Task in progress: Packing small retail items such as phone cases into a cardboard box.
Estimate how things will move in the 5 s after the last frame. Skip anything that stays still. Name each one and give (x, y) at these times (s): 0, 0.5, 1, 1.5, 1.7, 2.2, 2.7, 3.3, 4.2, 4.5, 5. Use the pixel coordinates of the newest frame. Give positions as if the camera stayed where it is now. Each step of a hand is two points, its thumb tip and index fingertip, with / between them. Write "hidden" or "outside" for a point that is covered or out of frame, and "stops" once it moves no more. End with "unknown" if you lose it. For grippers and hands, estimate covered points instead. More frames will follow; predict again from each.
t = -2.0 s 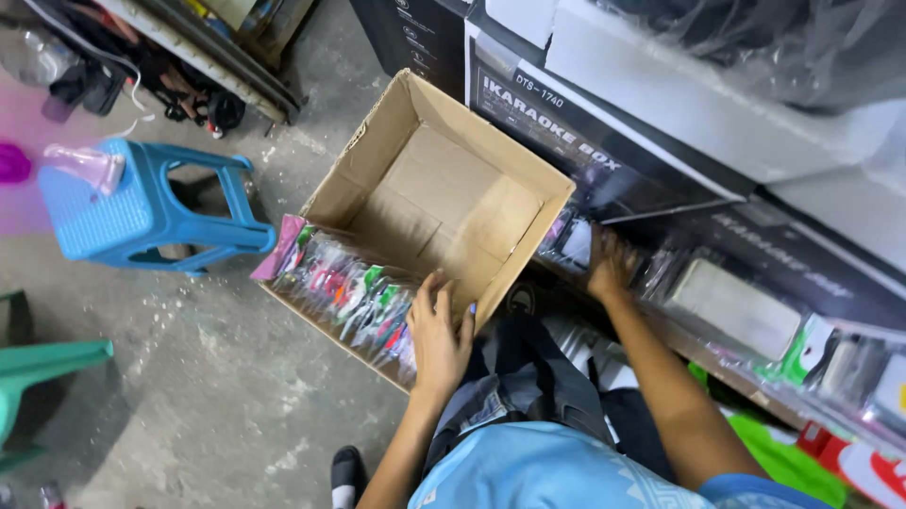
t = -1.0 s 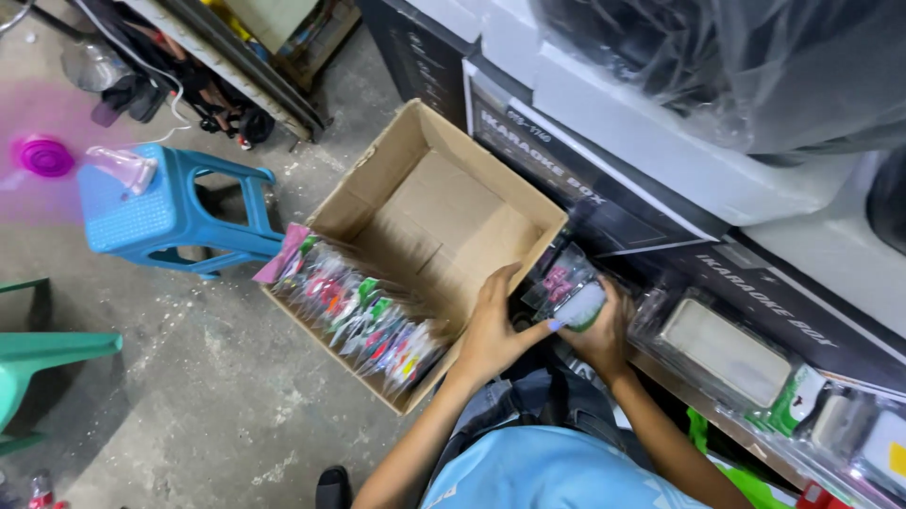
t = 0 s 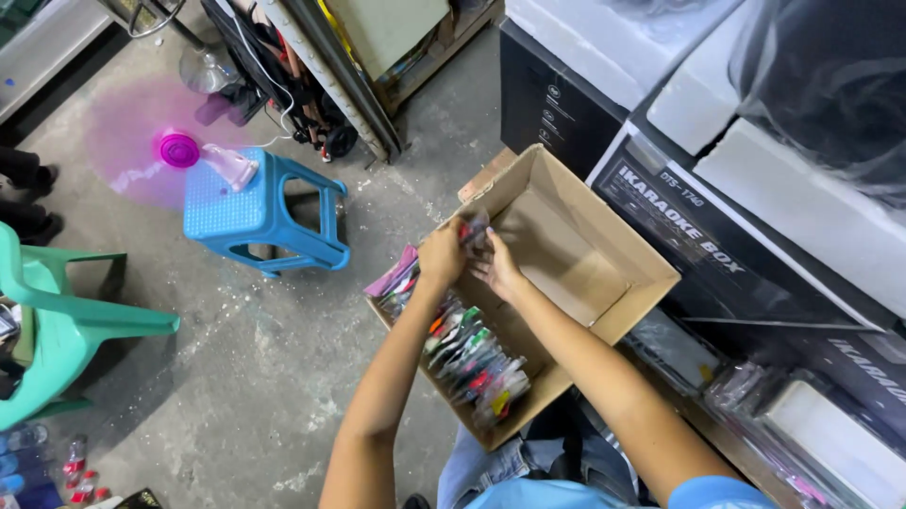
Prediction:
dark phone case in red-topped packet: (668, 348) (668, 348) (663, 340) (659, 332) (649, 331) (649, 348) (664, 374) (505, 259) (485, 253) (493, 249) (499, 255)
dark phone case in red-topped packet: hidden hidden hidden hidden hidden hidden hidden (677, 361) (677, 361) (677, 361) (662, 336)
left hand: (456, 245)/(461, 219) (463, 242)/(460, 215) (485, 240)/(483, 193) (653, 354)/(657, 301) (636, 367)/(634, 322) (611, 366)/(607, 328) (656, 408)/(646, 334) (493, 278)/(494, 249) (470, 255)/(477, 225) (472, 248)/(474, 219) (606, 336)/(598, 294)
right hand: (489, 228)/(476, 236) (487, 233)/(478, 235) (667, 291)/(663, 283) (650, 361)/(685, 315) (644, 360)/(678, 311) (647, 378)/(677, 333) (629, 389)/(702, 345) (506, 284)/(530, 255) (516, 276)/(509, 266) (669, 320)/(665, 315) (646, 351)/(656, 307)

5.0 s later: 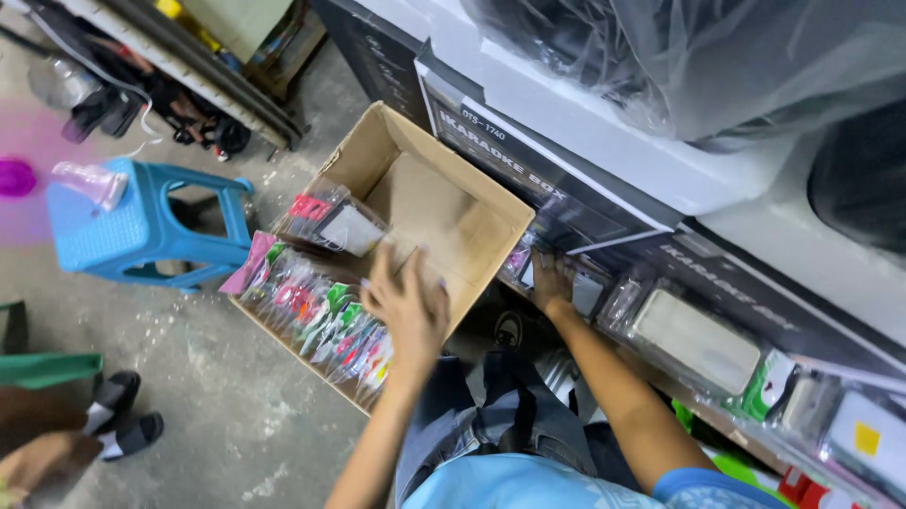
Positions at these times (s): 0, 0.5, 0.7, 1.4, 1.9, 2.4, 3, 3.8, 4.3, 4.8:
dark phone case in red-topped packet: (545, 271) (542, 281) (535, 300) (354, 225) (351, 223) (331, 242) (338, 246) (338, 246) (338, 246) hidden
pale phone case in red-topped packet: hidden hidden hidden (522, 292) (522, 292) (522, 292) (530, 271) (531, 285) (470, 305) (345, 246)
left hand: (437, 287)/(413, 249) (480, 321)/(463, 282) (505, 329)/(471, 276) (313, 237)/(318, 231) (323, 234)/(322, 229) (304, 244)/(294, 222) (449, 325)/(446, 291) (460, 327)/(459, 298) (429, 335)/(433, 307) (314, 256)/(313, 248)
right hand: (532, 289)/(533, 245) (519, 309)/(545, 256) (513, 327)/(554, 274) (379, 243)/(388, 215) (357, 241)/(364, 222) (437, 245)/(431, 234) (518, 293)/(544, 254) (529, 310)/(556, 271) (456, 321)/(504, 270) (358, 279)/(377, 238)

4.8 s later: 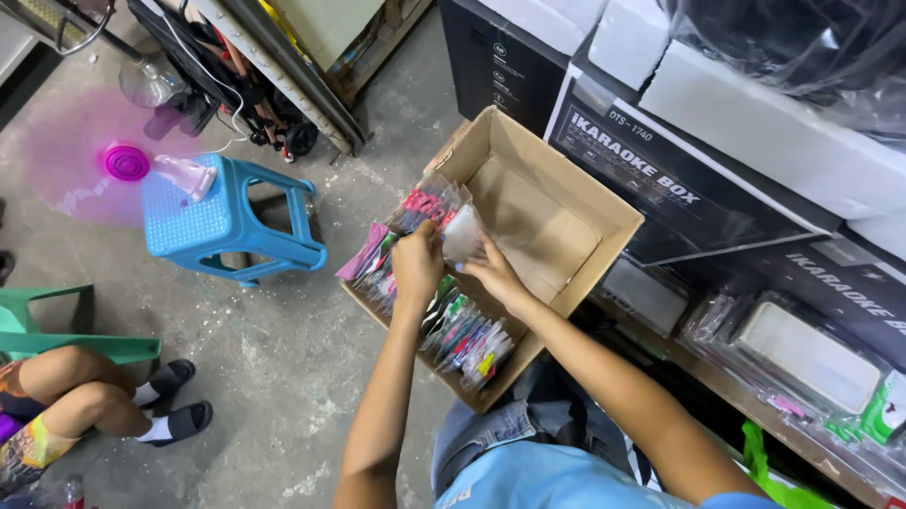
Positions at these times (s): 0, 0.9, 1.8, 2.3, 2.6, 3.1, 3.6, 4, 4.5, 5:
pale pink phone case in clear packet: (644, 294) (644, 294) (625, 280) (644, 285) (541, 239) (464, 228) (463, 226) (470, 234) stops
dark-rimmed phone case with yellow sticker: hidden hidden hidden hidden (652, 281) (652, 281) (641, 273) (635, 268) (634, 278) (654, 291)
left hand: (437, 236)/(437, 227) (451, 234)/(437, 216) (618, 315)/(622, 294) (620, 293)/(625, 274) (518, 246)/(515, 234) (449, 225)/(449, 219) (513, 233)/(511, 209) (657, 321)/(663, 296) (640, 311)/(621, 286) (652, 281)/(645, 264)
right hand: (464, 265)/(479, 227) (631, 269)/(628, 261) (627, 304)/(639, 271) (615, 311)/(667, 264) (572, 268)/(601, 220) (471, 243)/(465, 242) (638, 226)/(637, 218) (629, 282)/(649, 250) (626, 303)/(668, 256) (641, 324)/(685, 263)

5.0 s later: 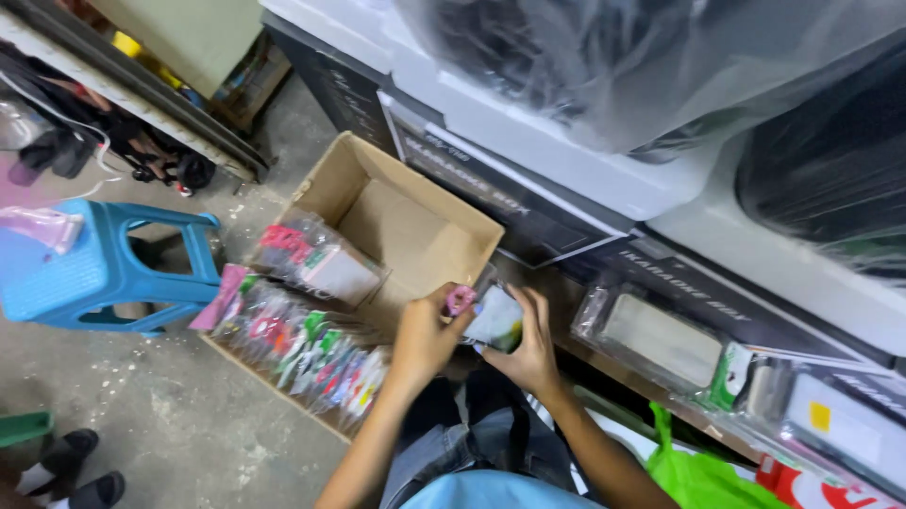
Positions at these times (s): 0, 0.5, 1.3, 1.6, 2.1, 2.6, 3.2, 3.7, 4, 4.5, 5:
dark-rimmed phone case with yellow sticker: (490, 315) (340, 265) (336, 278) (345, 292) (345, 292) (345, 292) (345, 292) hidden hidden hidden hidden
white phone case in green-topped packet: (664, 338) (664, 338) (664, 338) (664, 338) (645, 332) (649, 333) (620, 355) (356, 304) (340, 282) (355, 277) (350, 278)
left hand: (473, 310)/(468, 293) (325, 267)/(321, 254) (394, 269)/(374, 225) (550, 329)/(557, 308) (596, 323)/(582, 305) (597, 326)/(589, 304) (571, 376)/(580, 327) (317, 313)/(318, 288) (313, 290)/(316, 277) (320, 267)/(324, 256) (481, 320)/(484, 280)
right hand: (484, 348)/(513, 285) (350, 276)/(359, 249) (415, 280)/(411, 267) (596, 340)/(607, 325) (644, 392)/(682, 394) (641, 361)/(640, 361) (612, 387)/(628, 383) (399, 297)/(399, 275) (366, 293)/(369, 255) (354, 312)/(362, 283) (576, 330)/(576, 323)

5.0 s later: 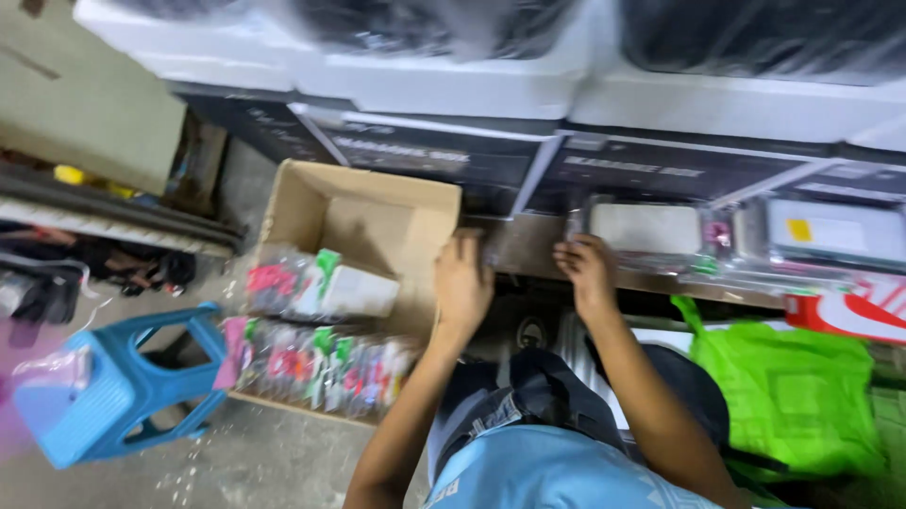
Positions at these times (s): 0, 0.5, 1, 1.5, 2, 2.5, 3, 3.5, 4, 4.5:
white phone case in pink-topped packet: (646, 229) (632, 221) (642, 234) (469, 266) (377, 286) (376, 278) (378, 286) stops
blue-rimmed phone case in clear packet: hidden hidden hidden (643, 228) (643, 228) (643, 228) (643, 228) (643, 224) (657, 235) (539, 253)
left hand: (485, 265)/(472, 226) (596, 241)/(577, 222) (593, 245)/(573, 231) (456, 259)/(438, 225) (359, 304)/(356, 298) (354, 291)/(349, 276) (440, 240)/(418, 207) (597, 254)/(591, 222) (595, 256)/(583, 223) (531, 306)/(526, 286)
right hand: (578, 242)/(576, 237) (647, 242)/(645, 253) (661, 262)/(668, 251) (511, 253)/(511, 247) (400, 272)/(392, 257) (394, 300)/(394, 269) (507, 247)/(498, 243) (653, 254)/(649, 255) (657, 256)/(663, 254) (561, 277)/(553, 247)

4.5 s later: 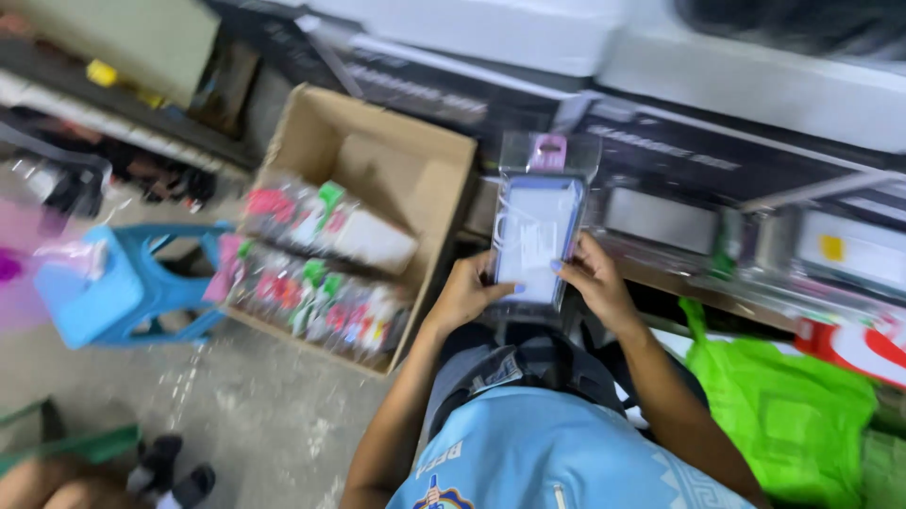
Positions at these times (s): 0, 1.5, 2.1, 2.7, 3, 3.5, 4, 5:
blue-rimmed phone case in clear packet: (535, 238) (364, 228) (370, 230) (353, 242) (353, 242) (353, 242) hidden hidden
dark-rimmed phone case in green-topped packet: (661, 221) (661, 221) (661, 221) (661, 221) (636, 210) (621, 235) (409, 250) (355, 229)
left hand: (519, 292)/(518, 270) (318, 243)/(316, 243) (332, 229)/(311, 215) (467, 243)/(448, 201) (514, 257)/(498, 221) (516, 257)/(507, 224) (377, 246)/(341, 187) (343, 241)/(339, 230)
right hand: (556, 266)/(555, 233) (394, 243)/(402, 227) (401, 231)/(415, 206) (591, 229)/(598, 224) (633, 225)/(625, 234) (621, 254)/(622, 257) (466, 245)/(464, 224) (383, 223)/(379, 234)

